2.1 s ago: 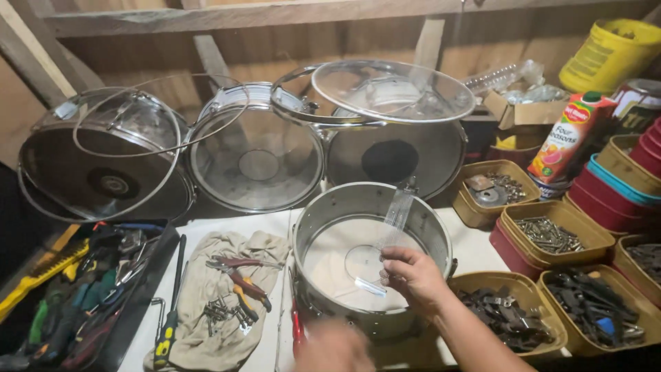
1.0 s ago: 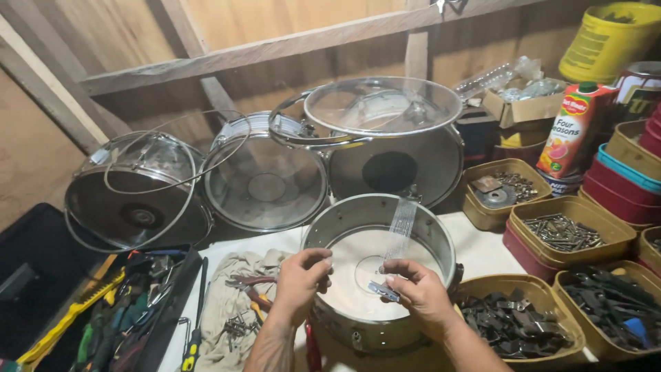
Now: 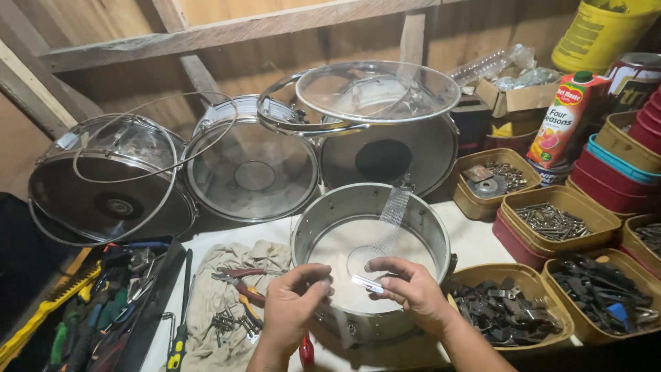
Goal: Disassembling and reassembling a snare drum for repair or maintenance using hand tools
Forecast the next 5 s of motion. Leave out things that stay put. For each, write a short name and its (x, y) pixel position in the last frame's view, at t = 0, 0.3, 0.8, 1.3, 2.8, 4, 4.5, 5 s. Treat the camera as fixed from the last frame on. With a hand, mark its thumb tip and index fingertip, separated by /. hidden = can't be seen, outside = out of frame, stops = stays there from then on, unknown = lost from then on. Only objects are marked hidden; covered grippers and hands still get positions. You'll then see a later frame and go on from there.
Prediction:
left hand: (327, 282)/(331, 271) (327, 289)/(332, 279) (336, 297)/(334, 277) (337, 285)/(336, 268) (345, 263)/(334, 248) (362, 300)/(359, 289) (321, 334)/(322, 334) (295, 367)/outside
right hand: (380, 281)/(370, 267) (380, 282)/(370, 269) (374, 288)/(368, 272) (375, 288)/(368, 274) (374, 287)/(367, 275) (371, 300)/(367, 276) (363, 296)/(366, 287) (363, 307)/(363, 297)

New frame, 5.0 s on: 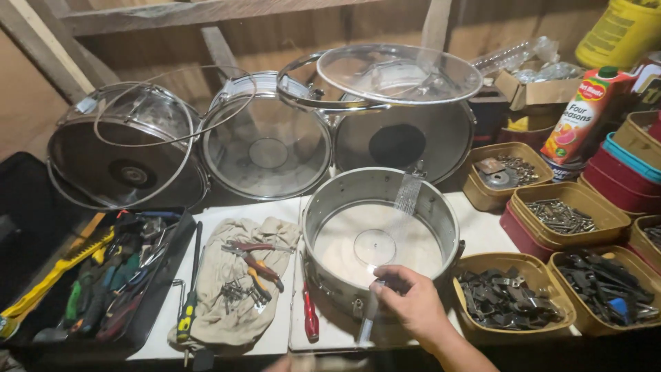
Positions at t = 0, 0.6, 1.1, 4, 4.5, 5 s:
snare wires with end plate and strap: (399, 225) (397, 231) (402, 233) (378, 232) (370, 233) (377, 224)
small beige wiping rag: (322, 364) (373, 325) (371, 335) hidden hidden hidden
left hand: (302, 341)/(314, 348) (376, 310)/(365, 301) (373, 326)/(362, 322) unknown
right hand: (373, 287)/(372, 278) (388, 306)/(368, 286) (378, 299)/(374, 287) (355, 298)/(355, 291) (337, 292)/(333, 281) (339, 287)/(335, 275)

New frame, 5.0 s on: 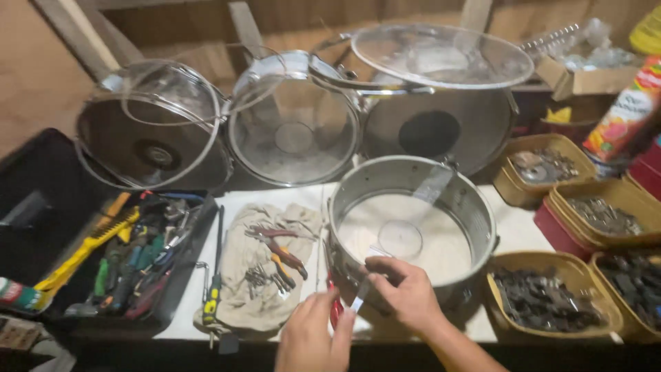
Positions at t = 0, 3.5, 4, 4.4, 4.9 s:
snare wires with end plate and strap: (413, 214) (442, 155) (419, 193) (412, 207) (399, 212)
right hand: (372, 276)/(367, 264) (403, 168)/(399, 181) (371, 243)/(371, 249) (373, 277)/(360, 270) (360, 325)/(354, 318)

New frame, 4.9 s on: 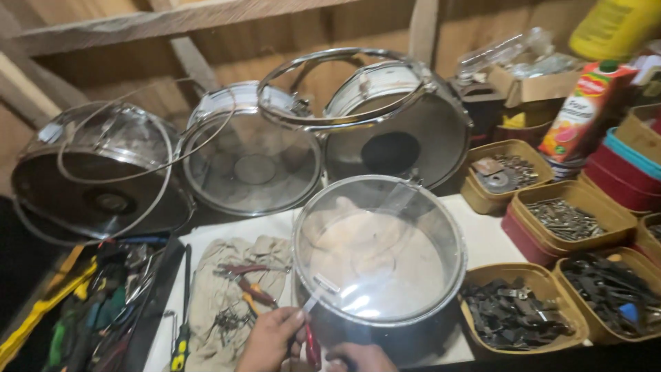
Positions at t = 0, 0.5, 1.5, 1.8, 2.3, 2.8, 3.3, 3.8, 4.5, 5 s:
left hand: (304, 315)/(310, 323) (314, 325)/(320, 330) (310, 317)/(315, 310) (313, 319)/(316, 312) (314, 316)/(319, 311) (316, 321)/(316, 314) (313, 326)/(310, 318) (319, 319)/(317, 312) (309, 324)/(309, 316) (310, 322)/(312, 315)
right hand: (330, 362)/(326, 353) (341, 360)/(337, 355) outside outside outside (339, 339)/(318, 303) (339, 333)/(320, 302) (340, 330)/(322, 302) stops

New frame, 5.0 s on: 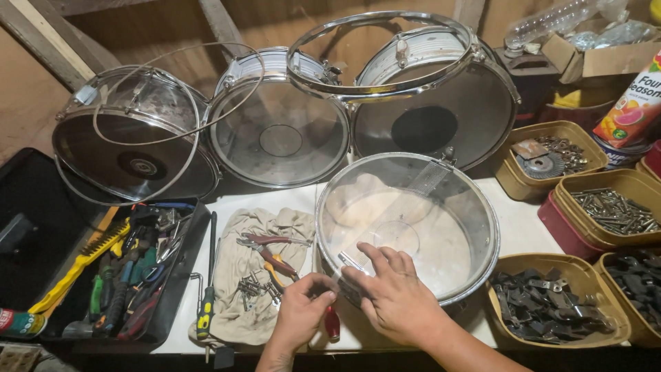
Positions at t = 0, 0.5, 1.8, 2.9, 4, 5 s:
open snare drum shell: (405, 240) (405, 240) (405, 240) (403, 248) stops
left hand: (334, 294)/(337, 288) (331, 289)/(338, 284) (340, 303)/(338, 293) (343, 310)/(344, 319) (354, 327)/(353, 337) (342, 343)/(342, 343)
right hand: (366, 302)/(347, 272) (365, 302)/(348, 270) (364, 305)/(347, 277) (374, 318)/(375, 301) (375, 340)/(379, 342) (369, 329)/(360, 341)

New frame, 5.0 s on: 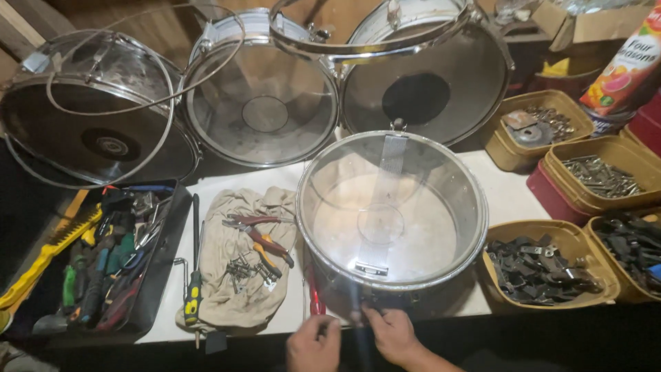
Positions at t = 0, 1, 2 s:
left hand: (336, 323)/(336, 323) (315, 309)/(309, 303) (195, 297)/(182, 306)
right hand: (364, 308)/(354, 320) (367, 311)/(371, 329) (354, 315)/(357, 308)

